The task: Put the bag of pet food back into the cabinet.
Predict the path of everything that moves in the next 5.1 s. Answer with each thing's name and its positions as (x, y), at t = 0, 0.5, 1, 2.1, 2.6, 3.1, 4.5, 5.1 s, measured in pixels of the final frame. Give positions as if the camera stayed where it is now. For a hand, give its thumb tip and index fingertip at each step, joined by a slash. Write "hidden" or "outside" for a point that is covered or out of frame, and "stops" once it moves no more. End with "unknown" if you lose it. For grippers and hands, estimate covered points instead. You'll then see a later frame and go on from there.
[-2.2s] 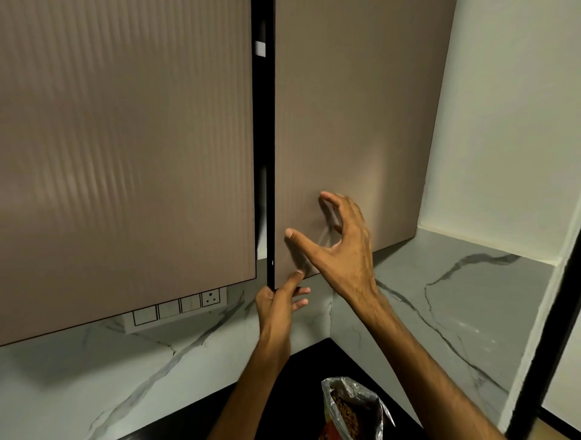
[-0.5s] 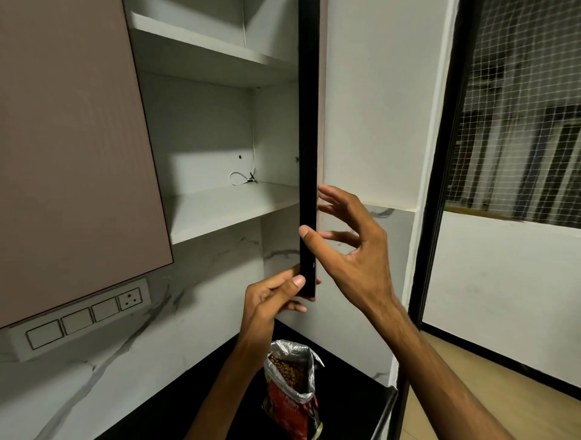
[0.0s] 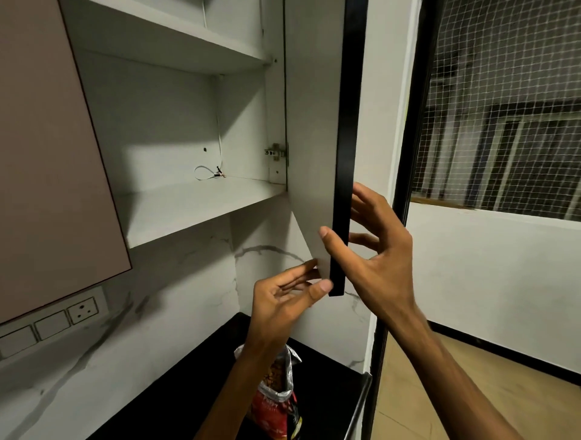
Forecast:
brown cabinet door: (324, 127) (350, 128) (374, 124) (368, 130) (366, 130) (368, 136) (319, 200) (319, 200)
left hand: (327, 281)/(318, 256) (356, 282)/(344, 255) (408, 274)/(395, 245) (440, 262)/(423, 222) (441, 262)/(424, 220) (439, 269)/(418, 228) (285, 399)/(283, 397) (252, 403)/(248, 409)
right hand: (324, 229)/(353, 180) (377, 218)/(394, 185) (440, 206)/(453, 180) (470, 188)/(476, 174) (469, 188)/(474, 175) (458, 218)/(463, 209) (314, 368)/(308, 363) (299, 379)/(299, 384)

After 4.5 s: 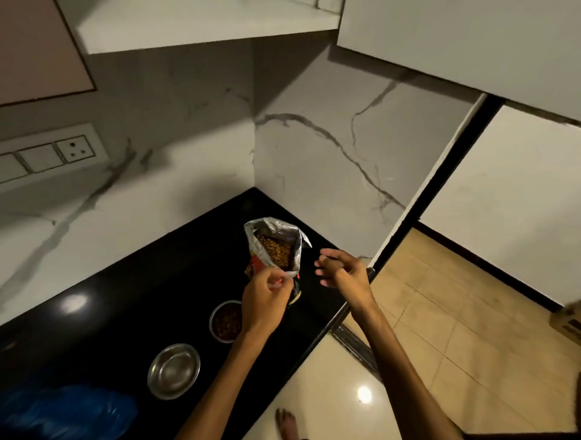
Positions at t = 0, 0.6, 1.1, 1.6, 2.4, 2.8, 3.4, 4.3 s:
red and black pet food bag: (274, 254) (274, 254) (275, 262) (273, 264) (274, 262) (278, 253) (278, 229) (299, 125)
left hand: (291, 280)/(288, 278) (257, 274)/(252, 277) (267, 257)/(266, 259) (265, 260)/(267, 263) (267, 265)/(269, 264) (269, 266)/(267, 259) (263, 254)/(267, 236) (313, 91)/(321, 122)
right hand: (326, 258)/(320, 253) (306, 263)/(305, 266) (297, 256)/(291, 252) (293, 257)/(283, 253) (295, 257)/(287, 252) (300, 259)/(293, 245) (311, 239)/(303, 215) (385, 121)/(349, 94)

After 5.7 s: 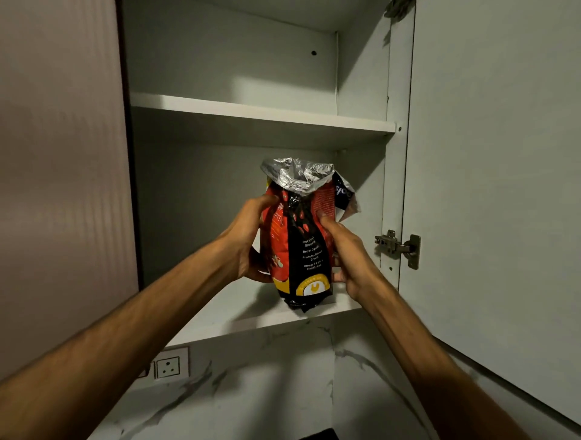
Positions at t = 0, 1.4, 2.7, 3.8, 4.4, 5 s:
brown cabinet door: (499, 172) (499, 172) (499, 172) (499, 172) (499, 172) (574, 174)
red and black pet food bag: (301, 234) (289, 242) (284, 236) stops
left hand: (280, 205)/(284, 230) (269, 222)/(281, 236) (289, 263)/(296, 277) outside unknown
right hand: (321, 215)/(311, 223) (306, 230)/(295, 243) (322, 269)/(322, 273) outside unknown

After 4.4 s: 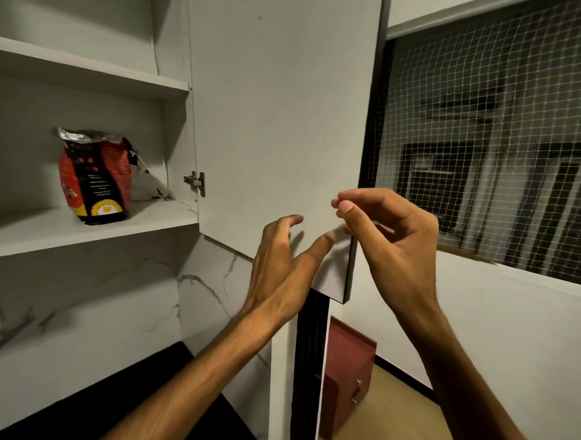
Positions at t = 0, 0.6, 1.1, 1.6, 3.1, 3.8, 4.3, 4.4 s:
brown cabinet door: (286, 132) (277, 132) (268, 128) (231, 120) (48, 103) (19, 108) (18, 114) (15, 115)
left hand: (332, 231)/(303, 206) (368, 270)/(320, 225) (329, 283)/(293, 230) (233, 307)/(208, 245) outside outside outside outside
right hand: (347, 204)/(343, 197) (349, 213)/(365, 180) (325, 231)/(345, 185) (218, 248)/(252, 186) outside outside outside outside

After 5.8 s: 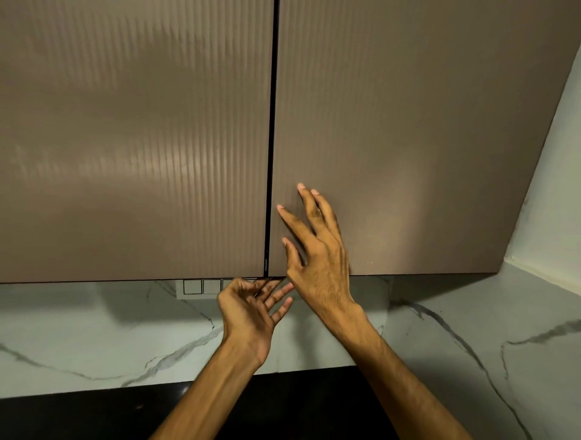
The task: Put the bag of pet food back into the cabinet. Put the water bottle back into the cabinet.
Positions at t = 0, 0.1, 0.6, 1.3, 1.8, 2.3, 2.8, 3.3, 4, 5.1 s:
brown cabinet door: (134, 138) (134, 138) (134, 138) (134, 138) (96, 138) (95, 125) (90, 119) (68, 126) (7, 121) outside
left hand: (258, 285)/(266, 286) (258, 285)/(266, 286) (243, 284)/(248, 286) (237, 271)/(238, 274) (236, 282)/(238, 284) (230, 313)/(233, 309) (198, 355)/(208, 348) outside/(137, 428) outside unknown
right hand: (289, 238)/(285, 203) (290, 239)/(285, 205) (291, 233)/(293, 209) (277, 235)/(282, 211) (255, 250)/(265, 217) (241, 269)/(251, 228) (216, 299)/(222, 251) (135, 372)/(135, 312) unknown

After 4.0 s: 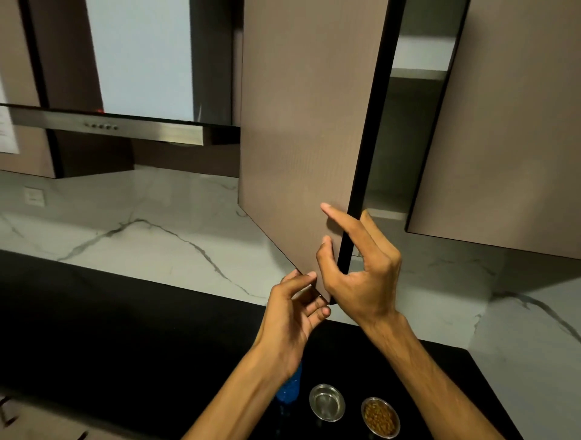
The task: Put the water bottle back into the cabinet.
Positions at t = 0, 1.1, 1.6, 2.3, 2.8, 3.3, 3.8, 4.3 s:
brown cabinet door: (310, 132) (216, 119) (173, 112) (179, 118) (169, 200) stops
left hand: (320, 280)/(318, 271) (162, 286)/(181, 284) (97, 268)/(144, 263) (97, 284)/(139, 271) (169, 293)/(200, 284) (251, 320)/(272, 317) (275, 356)/(288, 359) (286, 389)/(278, 376)
right hand: (330, 235)/(335, 204) (139, 250)/(141, 199) (72, 252)/(70, 195) (84, 263)/(81, 204) (178, 280)/(184, 237) (286, 308)/(293, 281) (319, 346)/(323, 328) (298, 362)/(313, 339)

